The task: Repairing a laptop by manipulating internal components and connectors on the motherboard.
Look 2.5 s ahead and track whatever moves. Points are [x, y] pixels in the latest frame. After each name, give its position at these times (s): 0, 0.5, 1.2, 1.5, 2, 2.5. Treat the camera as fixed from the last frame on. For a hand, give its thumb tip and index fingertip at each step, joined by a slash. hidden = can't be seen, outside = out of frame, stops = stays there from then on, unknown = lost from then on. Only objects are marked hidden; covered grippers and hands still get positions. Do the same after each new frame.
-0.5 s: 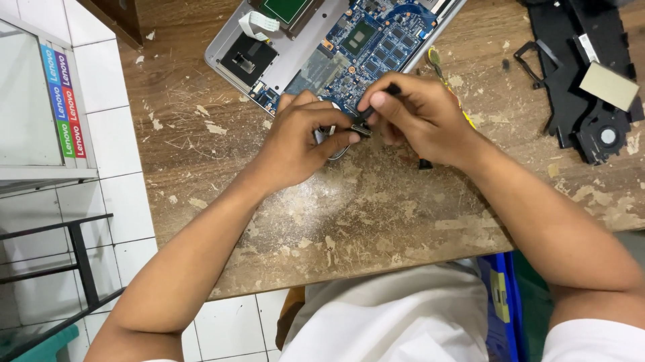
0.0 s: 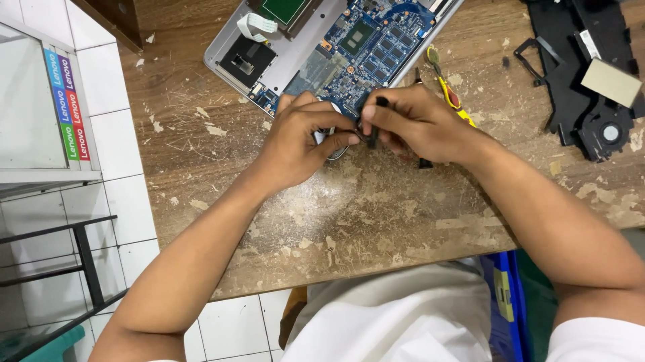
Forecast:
right hand: [370, 110]/[364, 133] [379, 99]/[373, 123] [372, 113]/[365, 135] [370, 103]/[365, 124] stops

